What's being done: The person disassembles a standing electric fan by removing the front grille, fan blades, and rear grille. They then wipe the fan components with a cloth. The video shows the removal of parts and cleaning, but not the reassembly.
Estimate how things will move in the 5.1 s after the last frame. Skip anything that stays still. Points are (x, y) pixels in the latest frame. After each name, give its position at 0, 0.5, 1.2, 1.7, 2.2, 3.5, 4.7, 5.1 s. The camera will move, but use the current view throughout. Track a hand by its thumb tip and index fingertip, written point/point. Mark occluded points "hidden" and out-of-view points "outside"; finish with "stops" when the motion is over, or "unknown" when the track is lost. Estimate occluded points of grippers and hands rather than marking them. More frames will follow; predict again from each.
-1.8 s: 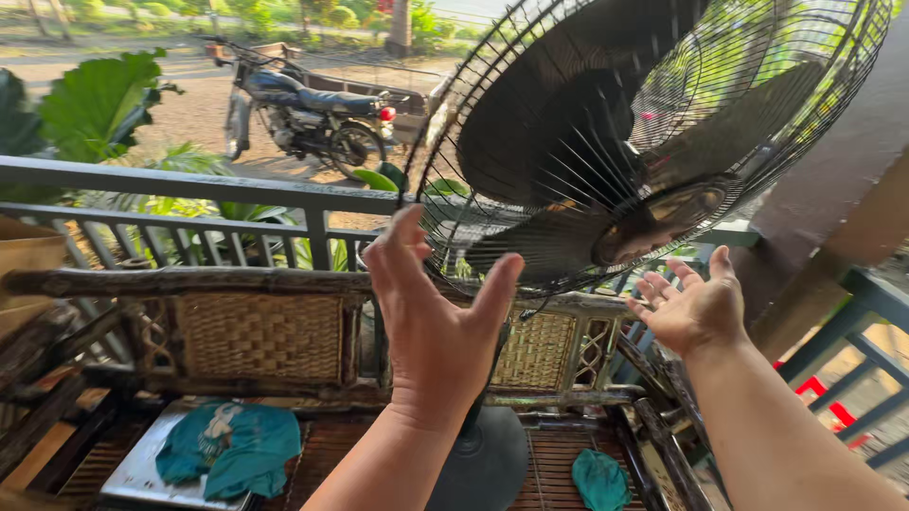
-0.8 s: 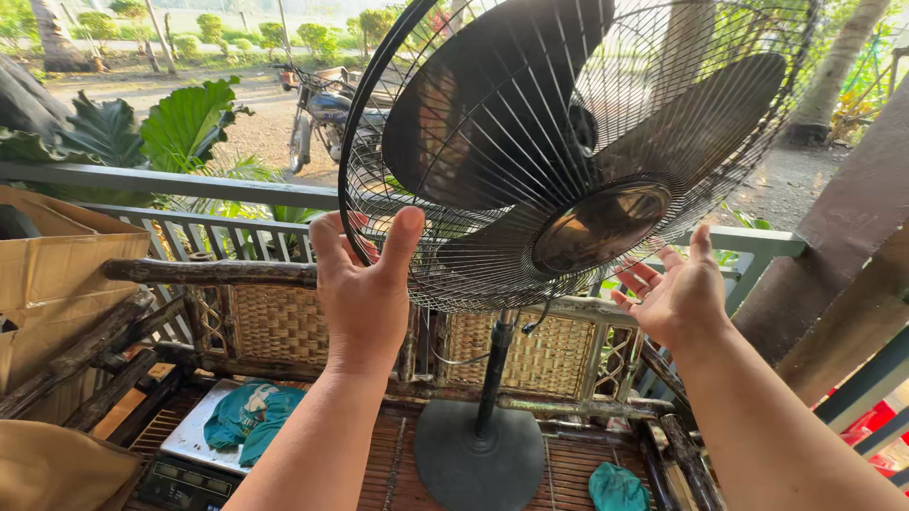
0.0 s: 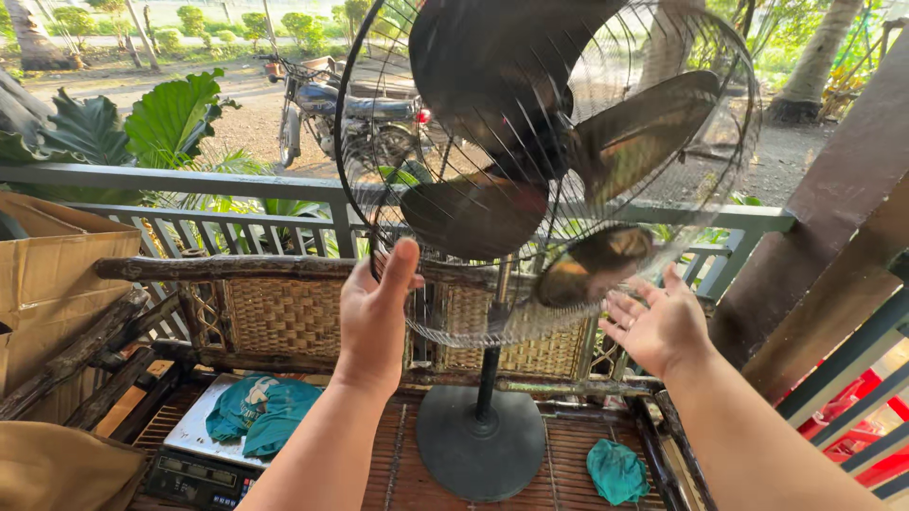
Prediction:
front wire fan grille: (568, 199) (584, 349) (415, 405) (136, 360) outside hidden hidden hidden
black three-blade fan propeller: (540, 135) (540, 135) (540, 135) (540, 135) (540, 135) (540, 135) (556, 80) (551, 86)
black blade cap knob: hidden (554, 136) (554, 136) (554, 136) (554, 136) (554, 136) (554, 136) (569, 120)
left hand: (404, 248)/(411, 258) (513, 332)/(464, 355) (376, 368)/(346, 358) (115, 418)/(143, 420) outside (260, 301)/(275, 304) (552, 100)/(504, 61) (560, 88)/(530, 115)
right hand: (672, 268)/(633, 283) (696, 343)/(648, 365) (489, 405)/(472, 426) (239, 344)/(241, 351) (60, 421)/(50, 447) (298, 286)/(286, 292) (593, 137)/(573, 191) (611, 111)/(564, 170)

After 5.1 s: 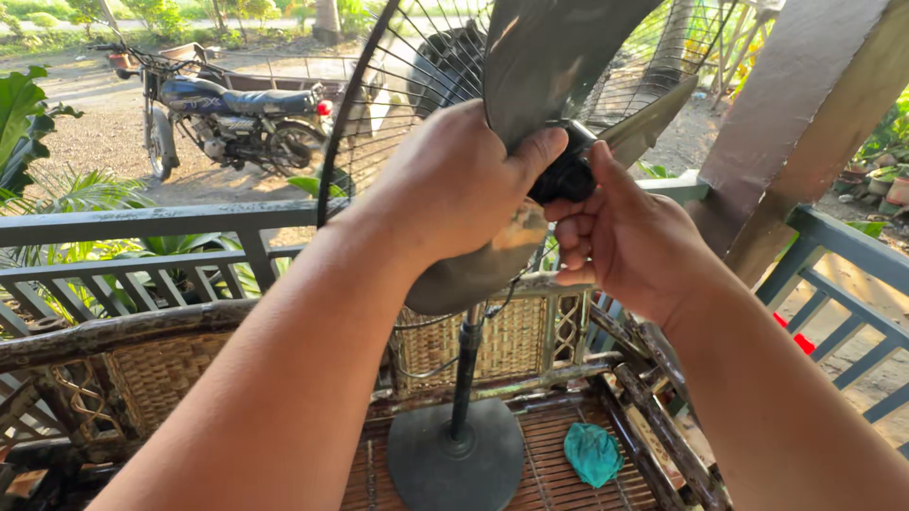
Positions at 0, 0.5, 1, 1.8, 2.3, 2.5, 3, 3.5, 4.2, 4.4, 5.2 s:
black three-blade fan propeller: (540, 128) (546, 134) (546, 130) (551, 127) (555, 126) (557, 126) (556, 129) (506, 180) (505, 157) (505, 141) (510, 116)
black blade cap knob: (571, 170) (572, 168) (575, 162) (575, 150) (577, 163) (579, 162) (577, 164) (558, 155) (562, 184) (556, 182) (533, 148)
left hand: (565, 138)/(518, 163) (542, 136)/(509, 159) (547, 137)/(519, 150) (544, 142)/(522, 146) (546, 145)/(518, 149) (551, 143)/(514, 144) (547, 136)/(513, 134) (539, 130)/(490, 127) (489, 149)/(460, 158) (501, 159)/(493, 137) (523, 125)/(517, 84)
right hand: (602, 149)/(553, 214) (588, 164)/(574, 214) (558, 200)/(584, 219) (562, 218)/(584, 226) (533, 208)/(603, 201) (555, 223)/(605, 211) (558, 228)/(588, 227) (546, 223)/(573, 214) (558, 149)/(517, 233) (564, 152)/(521, 230) (512, 184)/(554, 204)

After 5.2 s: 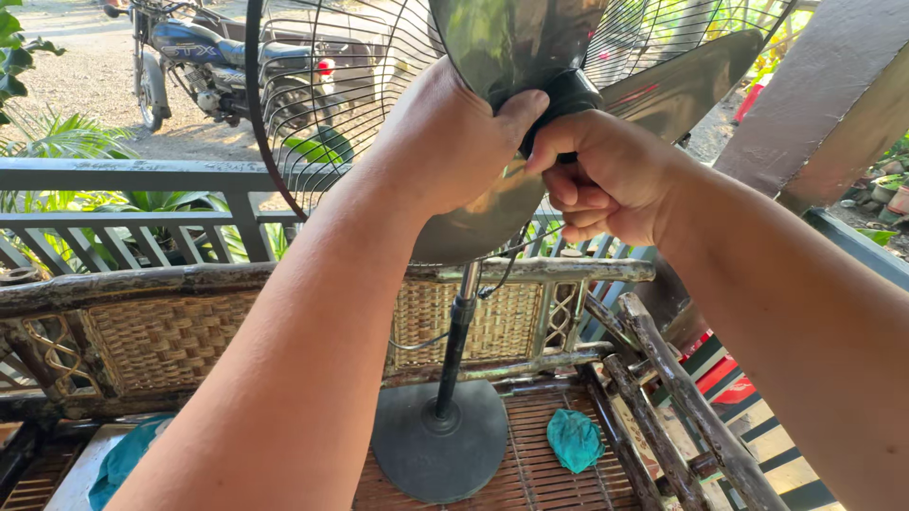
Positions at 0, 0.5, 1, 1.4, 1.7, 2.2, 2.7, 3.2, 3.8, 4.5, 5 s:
black three-blade fan propeller: (540, 85) (549, 89) (619, 77) (630, 80) (638, 76) (636, 70) (603, 97) (588, 98) stops
black blade cap knob: (568, 121) (581, 112) (609, 121) (631, 128) (629, 131) (626, 135) (623, 140) (613, 143) (614, 153) stops
left hand: (559, 93)/(556, 45) (555, 99)/(534, 92) (599, 104)/(584, 115) (626, 96)/(596, 126) (601, 109)/(588, 123) (610, 117)/(587, 144) (605, 114)/(559, 155) (591, 113)/(559, 158) (595, 122)/(575, 139) (591, 120)/(566, 144) (586, 126)/(566, 146)
right hand: (535, 162)/(579, 187) (546, 170)/(567, 188) (611, 163)/(646, 155) (612, 217)/(620, 214) (592, 177)/(624, 186) (613, 190)/(631, 184) (606, 184)/(605, 208) (626, 141)/(607, 164) (602, 180)/(640, 149) (650, 147)/(628, 161) (655, 145)/(628, 159)

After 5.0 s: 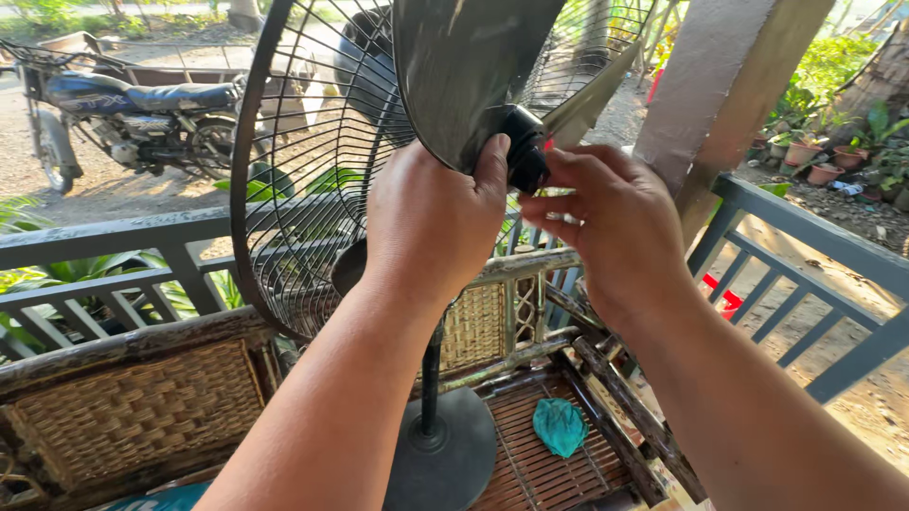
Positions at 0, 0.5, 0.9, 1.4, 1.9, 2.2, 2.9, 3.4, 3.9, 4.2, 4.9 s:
black three-blade fan propeller: (497, 121) (491, 124) (500, 124) (507, 126) (508, 129) (516, 140) (510, 135) (509, 139) (513, 147) (523, 148) (520, 149)
black blade cap knob: (528, 166) (525, 167) (530, 168) (536, 172) (537, 176) (533, 183) (534, 182) (531, 184) (548, 190) (565, 221) (546, 227)
left hand: (501, 143)/(488, 162) (496, 144)/(484, 162) (499, 146)/(485, 161) (504, 150)/(489, 164) (506, 152)/(487, 163) (508, 158)/(493, 159) (508, 154)/(486, 159) (503, 158)/(482, 160) (504, 164)/(484, 162) (536, 200)/(504, 162) (554, 188)/(512, 174)
right hand: (565, 151)/(545, 165) (584, 140)/(546, 173) (579, 144)/(546, 185) (585, 139)/(548, 185) (575, 147)/(552, 167) (546, 174)/(534, 180) (595, 151)/(552, 191) (584, 147)/(543, 208) (571, 161)/(540, 204) (564, 177)/(545, 194) (550, 194)/(528, 192)

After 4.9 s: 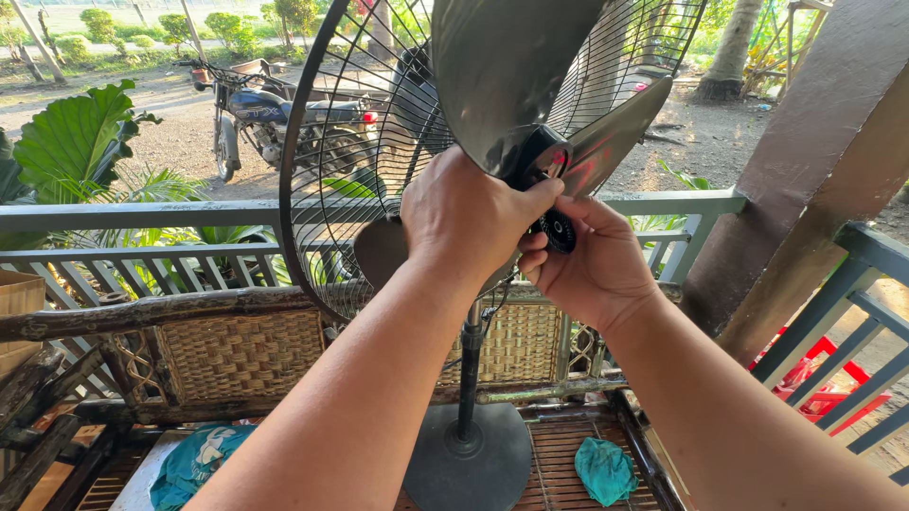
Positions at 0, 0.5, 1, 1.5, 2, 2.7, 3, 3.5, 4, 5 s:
black three-blade fan propeller: (533, 153) (538, 175) (533, 182) (534, 190) (511, 270) outside outside outside outside outside
black blade cap knob: (558, 231) (552, 263) (571, 270) (582, 271) (552, 339) (229, 446) outside outside outside hidden
left hand: (560, 192)/(526, 177) (553, 213)/(510, 163) (542, 222)/(507, 169) (527, 232)/(516, 159) (515, 318)/(512, 240) outside/(169, 480) outside/(0, 479) outside outside outside
right hand: (565, 201)/(545, 197) (558, 232)/(548, 228) (571, 240)/(554, 229) (563, 241)/(556, 245) (527, 336)/(515, 330) (211, 467)/(200, 467) outside outside outside outside

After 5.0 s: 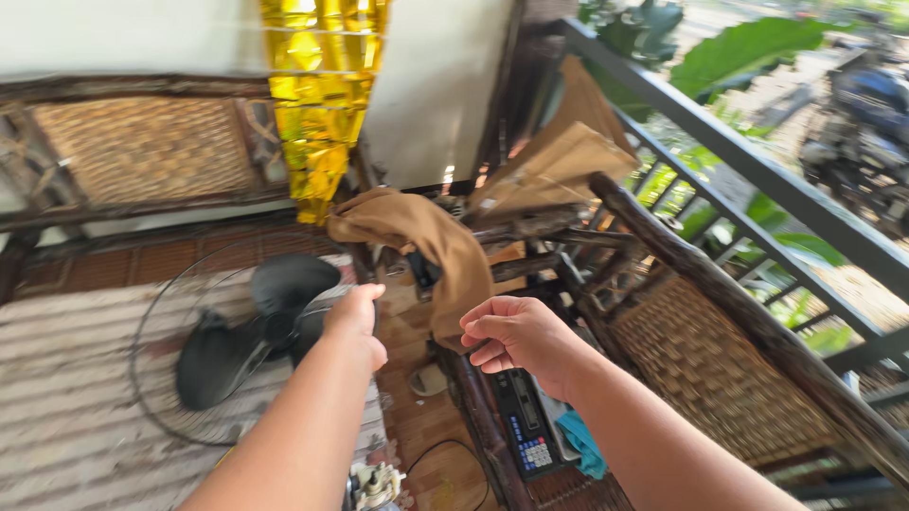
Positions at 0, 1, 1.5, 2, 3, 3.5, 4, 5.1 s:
left hand: (379, 287)/(366, 302) outside outside outside outside outside outside outside
right hand: (471, 323)/(465, 327) outside unknown

